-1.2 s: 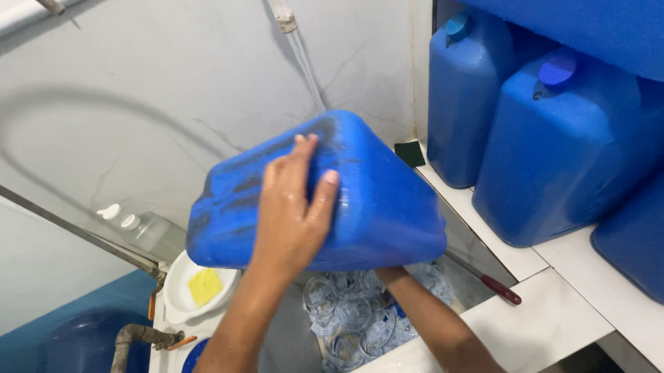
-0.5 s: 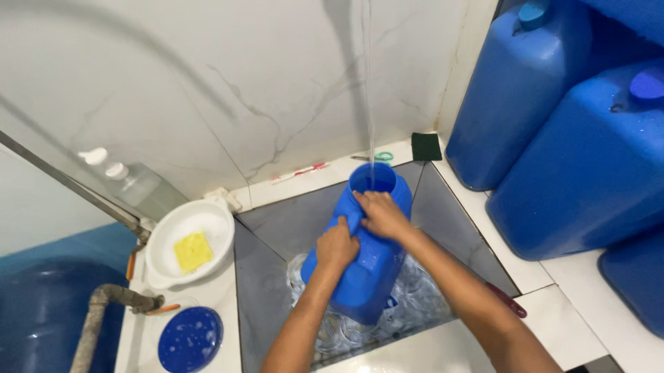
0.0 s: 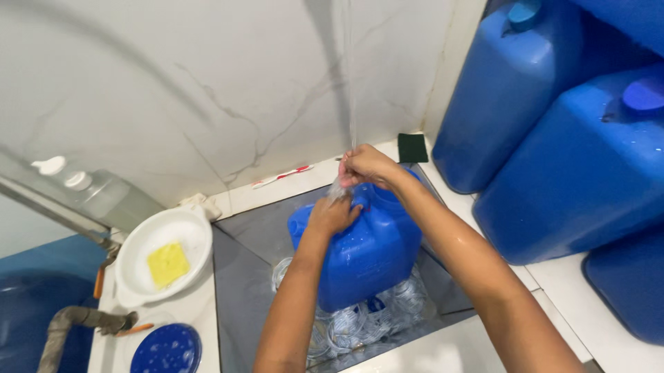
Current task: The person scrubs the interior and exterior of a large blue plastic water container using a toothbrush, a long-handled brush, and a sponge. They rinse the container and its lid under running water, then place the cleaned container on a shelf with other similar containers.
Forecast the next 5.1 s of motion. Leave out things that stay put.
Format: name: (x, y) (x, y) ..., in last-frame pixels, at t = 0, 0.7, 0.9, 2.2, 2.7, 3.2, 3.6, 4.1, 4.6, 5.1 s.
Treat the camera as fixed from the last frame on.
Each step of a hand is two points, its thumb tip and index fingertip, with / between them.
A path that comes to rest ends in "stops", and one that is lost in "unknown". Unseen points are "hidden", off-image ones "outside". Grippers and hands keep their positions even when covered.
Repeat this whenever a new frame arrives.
blue plastic water container with open mouth: (361, 243) (344, 250) (342, 249) (328, 269) (350, 253) (343, 255) (326, 266) (306, 269) (308, 267) (314, 260)
red and white toothbrush: (283, 175) (283, 175) (283, 175) (283, 175) (283, 175) (283, 175) (283, 175) (277, 174) (306, 209) (334, 238)
left hand: (362, 209)/(349, 199) (339, 226)/(318, 230) (339, 226)/(319, 229) (324, 269)/(305, 261) (346, 205)/(336, 209) (346, 228)/(331, 231) (316, 249)/(299, 254) (274, 268)/(266, 280) (283, 254)/(274, 264) (308, 245)/(294, 245)
right hand: (350, 159)/(346, 169) (479, 138)/(507, 137) (474, 147)/(501, 147) (347, 176)/(345, 180) (343, 173)/(339, 178) (346, 172)/(343, 180) (321, 172)/(317, 177) (292, 170)/(292, 168) (327, 220)/(314, 205) (358, 253)/(343, 229)

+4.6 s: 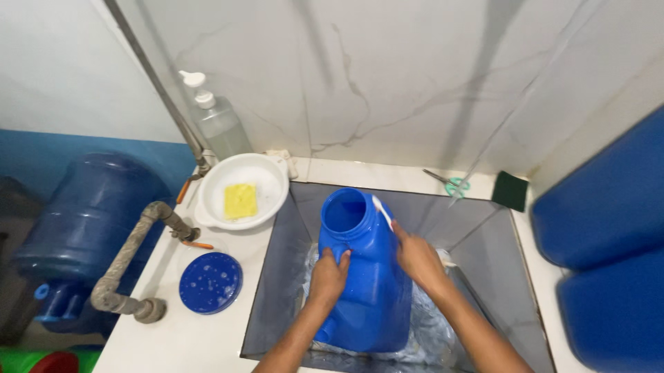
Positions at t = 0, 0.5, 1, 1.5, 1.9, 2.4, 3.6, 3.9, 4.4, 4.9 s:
blue plastic water container with open mouth: (363, 275) (373, 271) (387, 270) (402, 267) (412, 280) (407, 274) (423, 271) (436, 280) (414, 279) (396, 251)
red and white toothbrush: (389, 220) (410, 261) (419, 265) (444, 263) (460, 273) (534, 244) (453, 194) (453, 194) (453, 194) hidden
left hand: (345, 251)/(331, 256) (373, 254)/(359, 247) (394, 253)/(386, 240) (415, 244)/(409, 233) (429, 260)/(423, 248) (413, 254)/(404, 244) (430, 252)/(414, 233) (462, 259)/(453, 235) (423, 245)/(417, 244) (294, 268)/(307, 274)
right hand: (401, 239)/(394, 218) (420, 286)/(415, 255) (445, 304)/(434, 267) (461, 302)/(453, 266) (467, 306)/(463, 269) (531, 266)/(523, 249) (448, 191)/(439, 195) (447, 184)/(439, 189) (429, 246)/(434, 210) (426, 177)/(451, 147)

